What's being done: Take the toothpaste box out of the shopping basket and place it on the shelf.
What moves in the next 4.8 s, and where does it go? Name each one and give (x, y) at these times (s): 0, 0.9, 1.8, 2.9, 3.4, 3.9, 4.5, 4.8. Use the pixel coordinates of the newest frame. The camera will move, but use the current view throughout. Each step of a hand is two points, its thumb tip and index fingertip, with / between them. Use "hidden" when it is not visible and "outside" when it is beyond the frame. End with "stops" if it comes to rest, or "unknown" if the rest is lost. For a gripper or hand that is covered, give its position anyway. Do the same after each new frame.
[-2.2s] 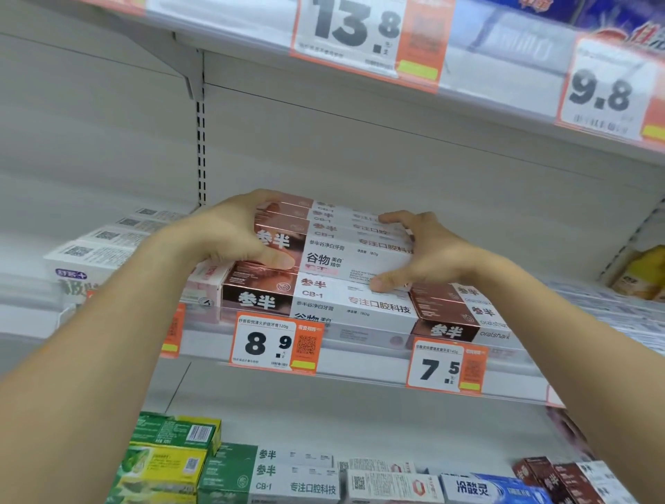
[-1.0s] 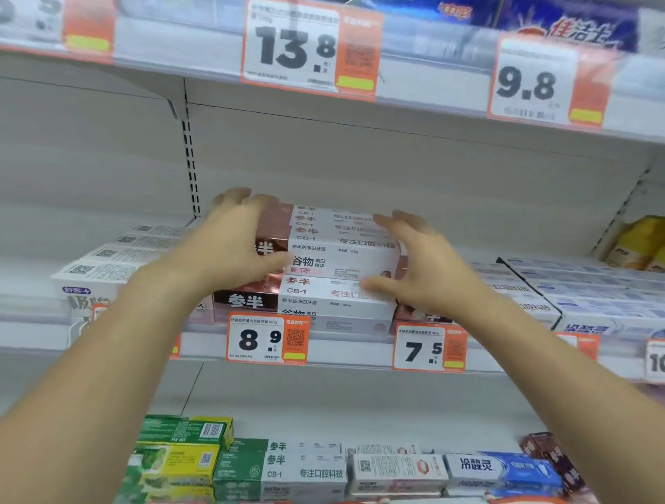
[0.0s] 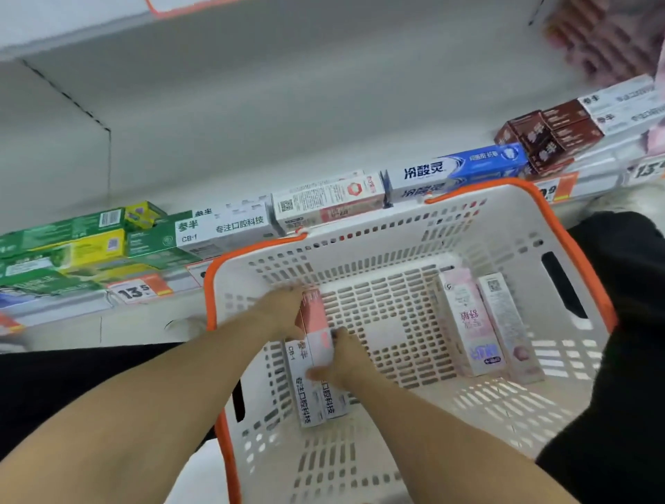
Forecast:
dark brown and white SP-1 toothpaste box: (323, 353) (375, 360) (334, 242) outside outside outside outside outside
brown and white CB-1 toothpaste box: (302, 379) (325, 387) (239, 286) outside outside (274, 4) outside outside
left hand: (306, 338)/(302, 286) (329, 346)/(316, 312) (161, 126)/(134, 143) unknown
right hand: (302, 379)/(328, 344) (387, 380)/(376, 345) (364, 285)/(336, 218) outside outside outside unknown

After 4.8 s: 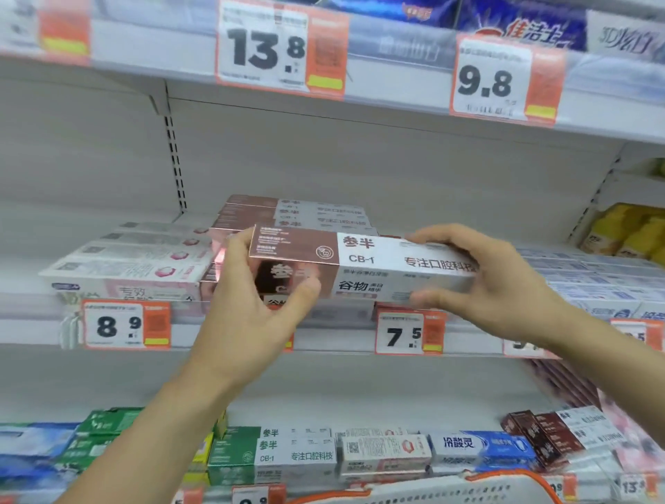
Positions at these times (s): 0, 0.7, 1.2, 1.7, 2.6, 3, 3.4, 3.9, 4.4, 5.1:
brown and white CB-1 toothpaste box: (359, 266) (297, 259) (297, 263) (295, 263) (305, 265) stops
pink and white toothpaste box: outside outside outside outside outside outside outside outside (588, 468) outside
pink and white toothpaste box: outside outside outside outside outside outside outside outside (475, 437) (214, 473)
left hand: (318, 274)/(287, 233) (252, 278)/(200, 206) (251, 284)/(201, 191) (251, 291)/(247, 216) outside outside outside outside (496, 467)/(475, 428) (257, 476)/(281, 425)
right hand: (412, 299)/(407, 241) (343, 290)/(340, 236) (342, 300)/(338, 229) (339, 300)/(330, 212) outside outside outside outside (529, 495)/(494, 455) (345, 478)/(372, 419)

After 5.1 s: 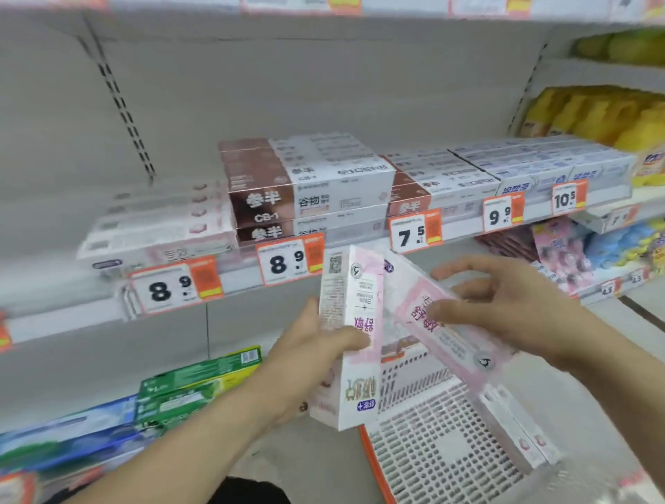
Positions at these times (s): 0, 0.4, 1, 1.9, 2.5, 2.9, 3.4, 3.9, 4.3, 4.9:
pink and white toothpaste box: (442, 320) (197, 172) (158, 175) (156, 166) stops
pink and white toothpaste box: (349, 338) (133, 323) (154, 321) (223, 317) (262, 288) (224, 301) (190, 260) (137, 177) (176, 188) (181, 188)
left hand: (364, 341)/(356, 314) (144, 311)/(143, 301) (153, 293)/(147, 276) (233, 332)/(234, 279) (188, 307)/(204, 272) (188, 289)/(191, 254) (134, 310)/(94, 225) (82, 186)/(25, 163) (109, 211)/(107, 195) (109, 203)/(116, 193)
right hand: (429, 319)/(430, 284) (212, 183)/(206, 147) (159, 178)/(143, 154) (217, 273)/(236, 276) (304, 308)/(289, 264) (236, 348)/(239, 310) (210, 277)/(205, 195) (164, 172)/(167, 153) (193, 188)/(153, 144) (177, 187)/(149, 143)

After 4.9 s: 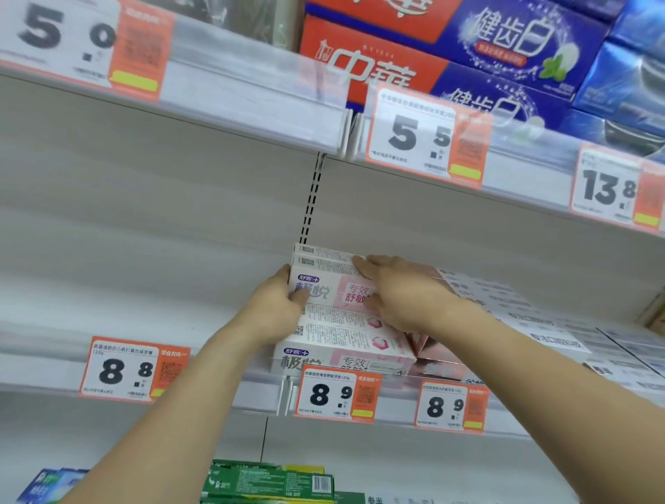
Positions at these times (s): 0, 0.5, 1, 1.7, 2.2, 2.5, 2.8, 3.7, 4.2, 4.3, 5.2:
pink and white toothpaste box: (343, 285) (347, 285) (342, 269) stops
pink and white toothpaste box: hidden hidden outside outside outside outside outside (360, 292) (340, 299) (344, 282) (344, 282)
pink and white toothpaste box: hidden hidden outside outside outside outside outside (281, 396) (311, 419) (341, 442) (346, 324)
left hand: (303, 288)/(307, 279) (310, 290)/(283, 259) outside outside outside outside outside (320, 371)/(280, 342) (349, 376)/(305, 358) (353, 389)/(330, 367) (321, 325)/(297, 296)
right hand: (366, 293)/(354, 249) (375, 292)/(372, 251) outside outside outside outside outside (392, 316)/(384, 274) (381, 326)/(373, 316) (386, 379)/(382, 347) (364, 333)/(366, 296)

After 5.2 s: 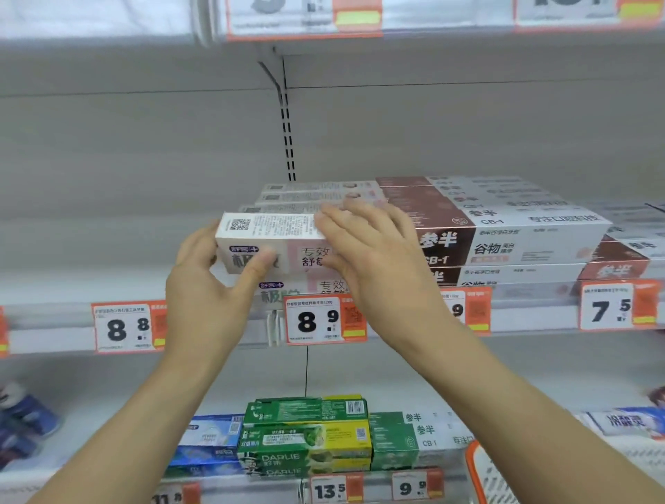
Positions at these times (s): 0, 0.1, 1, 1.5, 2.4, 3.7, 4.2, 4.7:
pink and white toothpaste box: (291, 242) (298, 246) (318, 245) stops
left hand: (273, 251)/(252, 230) (277, 256)/(249, 229) (294, 272)/(265, 213) (283, 272)/(270, 221) (390, 272)/(366, 178) (426, 271)/(428, 196) (511, 272)/(513, 194) (508, 271)/(520, 196)
right hand: (331, 254)/(324, 215) (333, 259)/(325, 216) (348, 271)/(315, 197) (344, 270)/(313, 198) (433, 274)/(423, 186) (523, 271)/(541, 192) (595, 275)/(602, 242) (610, 296)/(616, 257)

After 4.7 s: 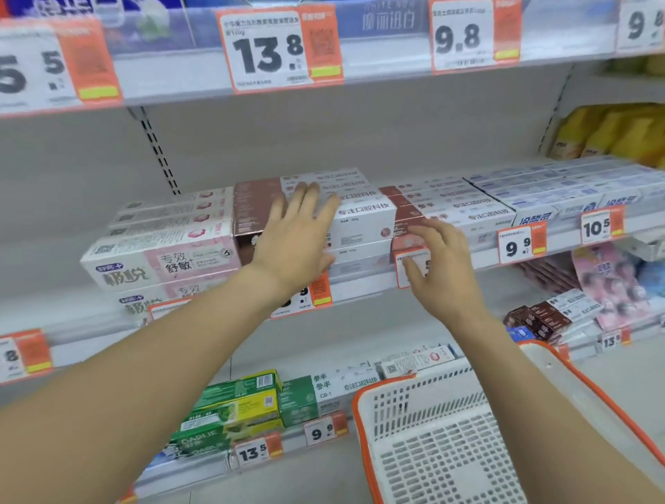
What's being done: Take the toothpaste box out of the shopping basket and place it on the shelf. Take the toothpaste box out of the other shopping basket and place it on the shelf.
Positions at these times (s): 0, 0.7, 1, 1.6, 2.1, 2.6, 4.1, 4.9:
left hand: (333, 254)/(333, 193) outside outside outside outside outside outside outside
right hand: (409, 261)/(410, 231) outside outside outside outside outside outside outside

